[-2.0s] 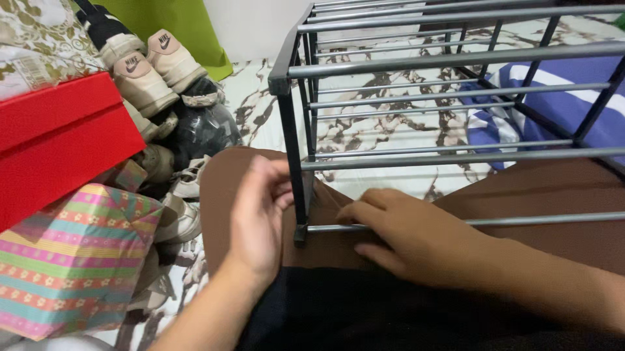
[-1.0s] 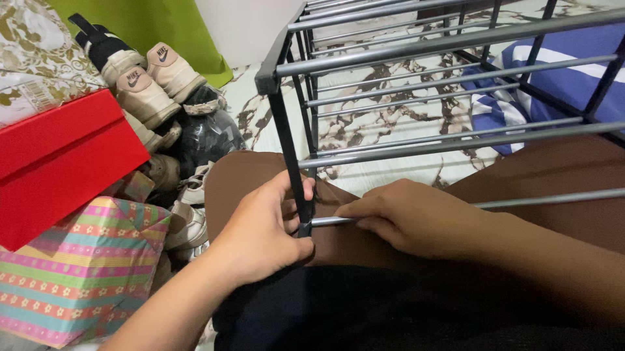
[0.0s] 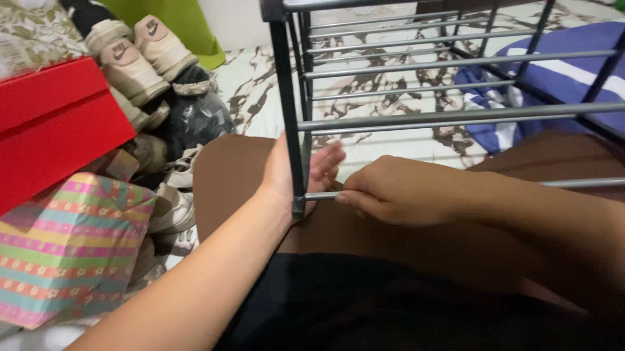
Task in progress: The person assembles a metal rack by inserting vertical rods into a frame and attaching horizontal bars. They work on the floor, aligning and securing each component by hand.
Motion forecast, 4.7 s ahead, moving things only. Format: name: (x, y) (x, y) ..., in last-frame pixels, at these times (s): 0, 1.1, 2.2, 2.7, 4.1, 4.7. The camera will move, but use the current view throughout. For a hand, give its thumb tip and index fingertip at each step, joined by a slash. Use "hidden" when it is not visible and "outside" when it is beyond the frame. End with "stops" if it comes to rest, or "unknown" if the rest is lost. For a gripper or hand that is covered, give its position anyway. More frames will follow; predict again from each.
black and silver metal shoe rack: (439, 73) (441, 87) (446, 94) (443, 86) (452, 75) (443, 70)
left hand: (294, 128)/(316, 142) (316, 156)/(318, 161) (289, 86)/(332, 108) (275, 88)/(307, 101) (275, 2)/(274, 33) outside
right hand: (336, 202)/(360, 208) (366, 217)/(390, 227) (396, 170)/(425, 175) (379, 162)/(384, 165) (369, 39)/(392, 58) outside

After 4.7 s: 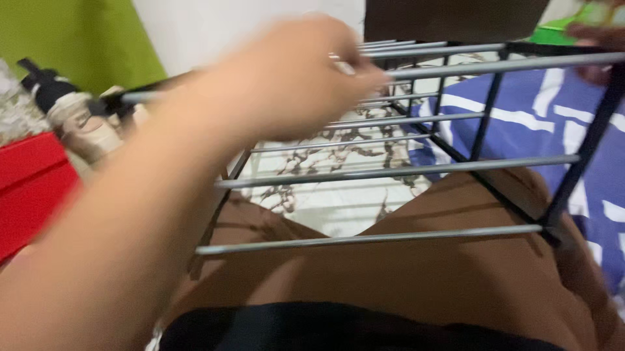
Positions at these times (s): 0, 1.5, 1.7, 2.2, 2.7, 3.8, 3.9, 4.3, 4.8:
black and silver metal shoe rack: (347, 132) (349, 122) (350, 124) (345, 126) (345, 126) (322, 125) (328, 127) (320, 120) (321, 128)
left hand: (380, 81)/(355, 76) (483, 165)/(469, 161) (495, 161)/(461, 186) (499, 164)/(475, 183) (471, 231)/(466, 206) (477, 170)/(469, 174) (435, 157)/(422, 152) (431, 151)/(402, 169) (434, 160)/(422, 176)
right hand: (555, 7)/(511, 33) (554, 75)/(500, 139) (533, 90)/(505, 151) (523, 110)/(518, 146) (535, 118)/(466, 159) (490, 115)/(457, 118) (483, 107)/(446, 116) (447, 124)/(422, 142) (441, 136)/(428, 148)

